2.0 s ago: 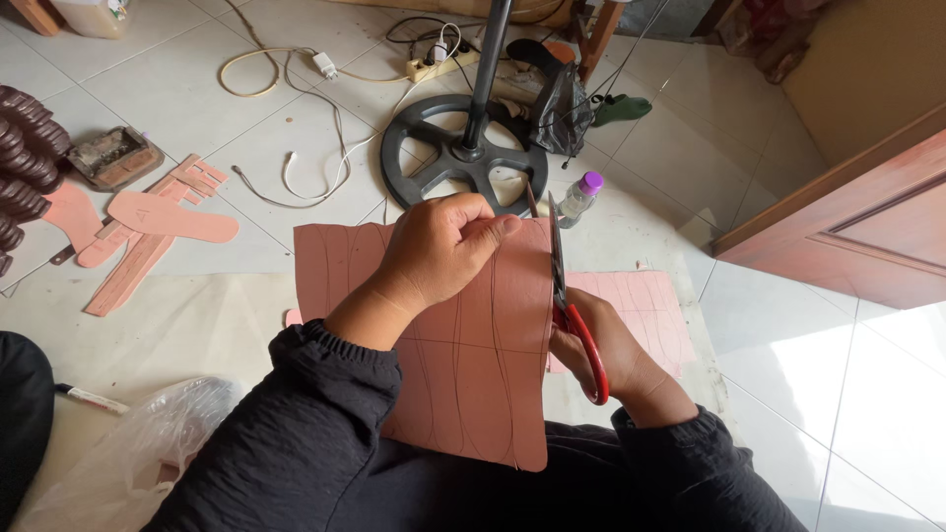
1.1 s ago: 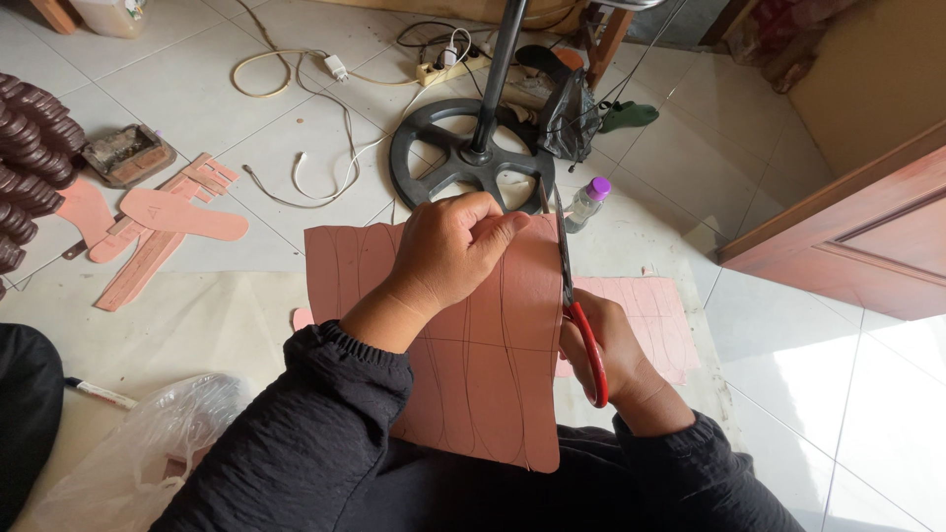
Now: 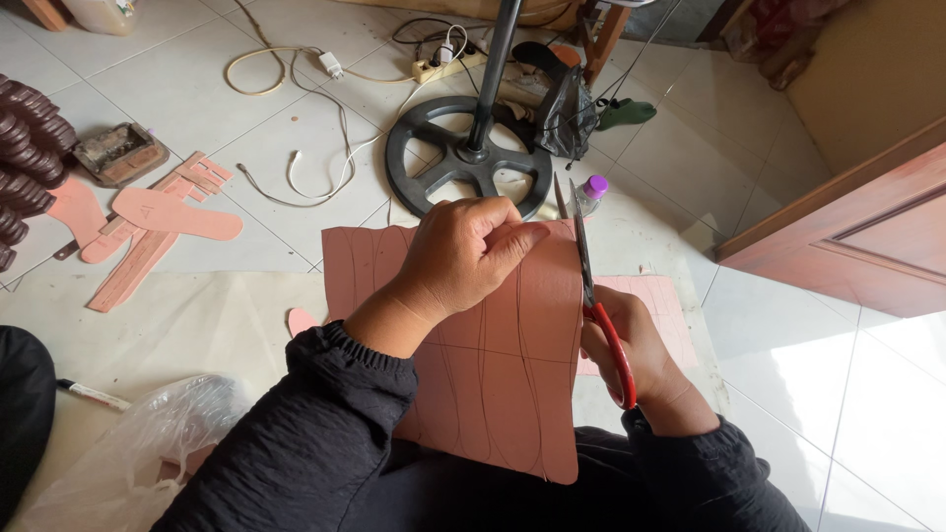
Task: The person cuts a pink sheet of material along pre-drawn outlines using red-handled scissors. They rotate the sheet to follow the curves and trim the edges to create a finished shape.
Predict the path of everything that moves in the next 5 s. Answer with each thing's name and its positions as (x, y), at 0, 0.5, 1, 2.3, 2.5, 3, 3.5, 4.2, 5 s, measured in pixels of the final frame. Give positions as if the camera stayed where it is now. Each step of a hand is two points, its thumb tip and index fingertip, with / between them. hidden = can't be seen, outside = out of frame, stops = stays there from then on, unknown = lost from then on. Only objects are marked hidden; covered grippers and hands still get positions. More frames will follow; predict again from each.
pink sheet with drawn outlines: (461, 344) (453, 337) (445, 334) (426, 331) (437, 328) (464, 318) (582, 164) (631, 157) (474, 43)
red-handled scissors: (590, 300) (588, 299) (587, 302) (600, 307) (606, 281) (602, 278) (688, 267) (716, 260) (570, 281)
left hand: (547, 229)/(514, 240) (545, 231)/(512, 238) (549, 248)/(508, 251) (535, 272)/(496, 266) (520, 226)/(483, 239) (532, 192)/(486, 186) (582, 369)/(552, 282) (477, 216)/(484, 217) (492, 192)/(515, 188)
right hand: (581, 325)/(574, 332) (578, 325)/(573, 332) (572, 329)/(579, 337) (586, 332)/(598, 343) (578, 298)/(581, 323) (559, 304)/(574, 316) (640, 253)/(639, 253) (661, 256)/(644, 248) (530, 301)/(534, 306)

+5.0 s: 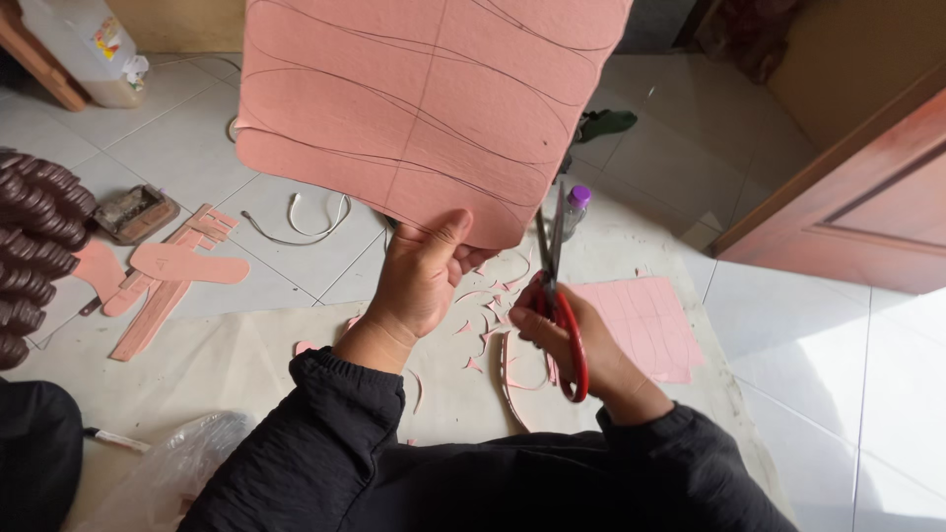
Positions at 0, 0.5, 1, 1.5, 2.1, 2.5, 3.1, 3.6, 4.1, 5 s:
pink sheet with drawn outlines: (429, 81) (459, 102) (450, 100) (460, 101) (478, 95) (508, 80) (550, 89) (542, 92) (541, 91) (571, 106)
red-handled scissors: (551, 288) (561, 283) (566, 285) (575, 288) (580, 291) (574, 297) (571, 301) stops
left hand: (461, 212)/(485, 206) (488, 221)/(522, 214) (486, 221)/(515, 210) (490, 224)/(522, 224) (500, 219)/(532, 225) (489, 232)/(504, 218) (507, 243)/(516, 234) (502, 238)/(513, 229) (497, 240)/(510, 228) (509, 253)/(520, 239)
right hand: (514, 312)/(521, 316) (535, 320)/(533, 309) (544, 313)/(548, 319) (553, 316)/(559, 322) (563, 320)/(565, 324) (562, 327)/(573, 334) (552, 329)/(559, 332) (551, 331)/(558, 335) stops

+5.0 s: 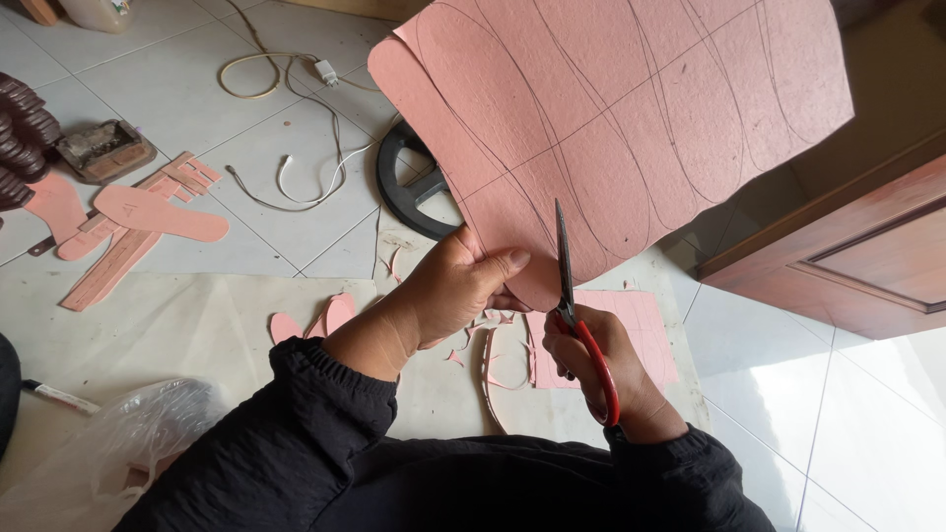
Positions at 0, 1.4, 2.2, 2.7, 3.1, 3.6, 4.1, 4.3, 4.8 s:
pink sheet with drawn outlines: (609, 109) (630, 118) (613, 149) (626, 154) (620, 147) (613, 143) (606, 151) (606, 179) (614, 176)
red-handled scissors: (568, 309) (573, 313) (553, 317) (553, 320) (555, 316) (553, 310) (542, 314) (535, 320) (534, 319)
left hand: (522, 252)/(533, 239) (518, 257)/(528, 242) (519, 222)/(514, 217) (518, 225)/(515, 218) (516, 222)/(515, 220) (511, 217)/(508, 217) (511, 217)/(502, 223) (513, 222)/(505, 219) (504, 215)/(512, 219)
right hand: (551, 341)/(552, 345) (562, 345)/(568, 356) (533, 343)/(535, 365) (534, 345)/(537, 366) (542, 344)/(543, 367) (539, 339)/(541, 360) (530, 346)/(532, 368) (526, 350)/(520, 370) (517, 345)/(513, 359)

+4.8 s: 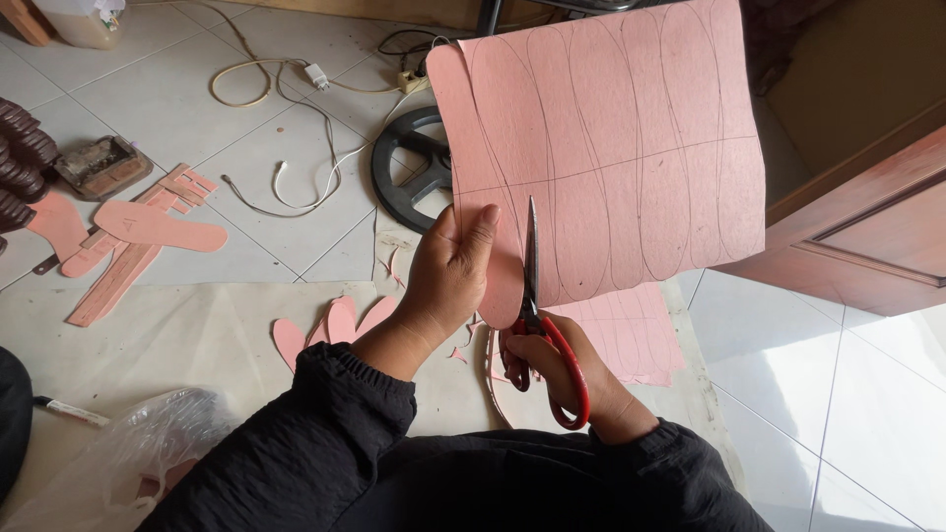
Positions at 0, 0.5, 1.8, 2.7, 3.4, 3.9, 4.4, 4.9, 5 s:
pink sheet with drawn outlines: (603, 166) (598, 162) (574, 163) (565, 160) (487, 170) (502, 183) (519, 179) (550, 190) (554, 185)
red-handled scissors: (531, 313) (533, 313) (537, 313) (535, 309) (516, 331) (494, 330) (510, 329) (501, 312) (500, 309)
left hand: (494, 211)/(503, 214) (493, 216)/(506, 218) (488, 225)/(497, 237) (487, 223)/(496, 232) (407, 178)/(413, 191) (391, 184)/(398, 196) (404, 178)/(407, 200) (437, 192)/(435, 213) (435, 194)/(437, 214)
right hand: (515, 341)/(512, 354) (515, 336)/(516, 361) (522, 334)/(528, 365) (516, 331)/(527, 359) (512, 345)/(525, 404) (495, 330)/(507, 401) (520, 329)/(506, 395) (509, 309)/(486, 368) (509, 308)/(485, 365)

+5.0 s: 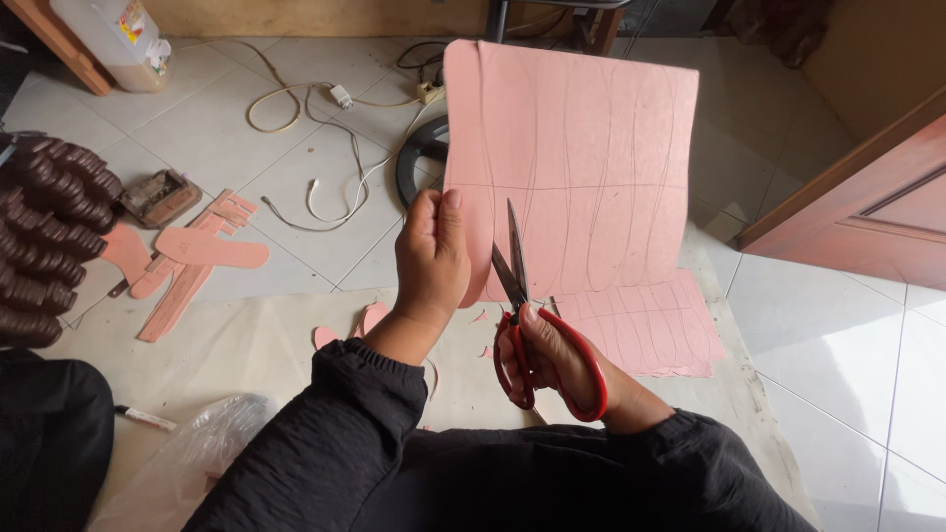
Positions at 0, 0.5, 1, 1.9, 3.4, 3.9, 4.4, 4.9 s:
pink sheet with drawn outlines: (569, 180) (603, 187) (604, 185) (632, 170) (610, 193) (612, 198) (636, 189) (633, 184)
red-handled scissors: (522, 304) (526, 292) (532, 294) (549, 291) (537, 303) (539, 299) (547, 300) (547, 298)
left hand: (454, 198)/(457, 217) (484, 217)/(491, 230) (488, 218)/(491, 239) (502, 217)/(504, 233) (493, 207)/(492, 216) (496, 209)/(497, 214) (504, 209)/(502, 216) (504, 208)/(500, 218)
right hand: (530, 303)/(511, 359) (538, 292)/(508, 337) (543, 294)/(518, 346) (555, 291)/(543, 341) (549, 298)/(536, 363) (546, 297)/(542, 365) (547, 301)/(550, 356) (546, 301)/(551, 356)

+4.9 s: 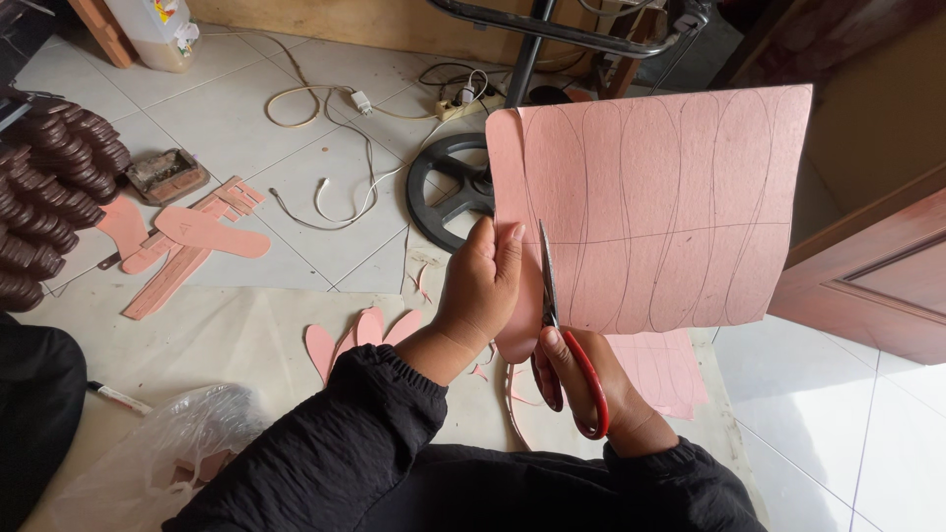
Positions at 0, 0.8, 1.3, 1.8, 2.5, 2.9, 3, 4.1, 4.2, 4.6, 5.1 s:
pink sheet with drawn outlines: (646, 222) (648, 220) (639, 213) (629, 224) (629, 239) (636, 238) (639, 238) (615, 258) (609, 261) (607, 256) (605, 251)
right hand: (550, 324)/(548, 380) (544, 328)/(560, 384) (537, 321)/(554, 374) (549, 323)/(556, 378) (545, 321)/(548, 375) (545, 320)/(556, 377) (545, 321)/(557, 375) (518, 373)/(518, 370) (513, 375)/(512, 368) (522, 366)/(521, 369) (535, 354)/(537, 377)

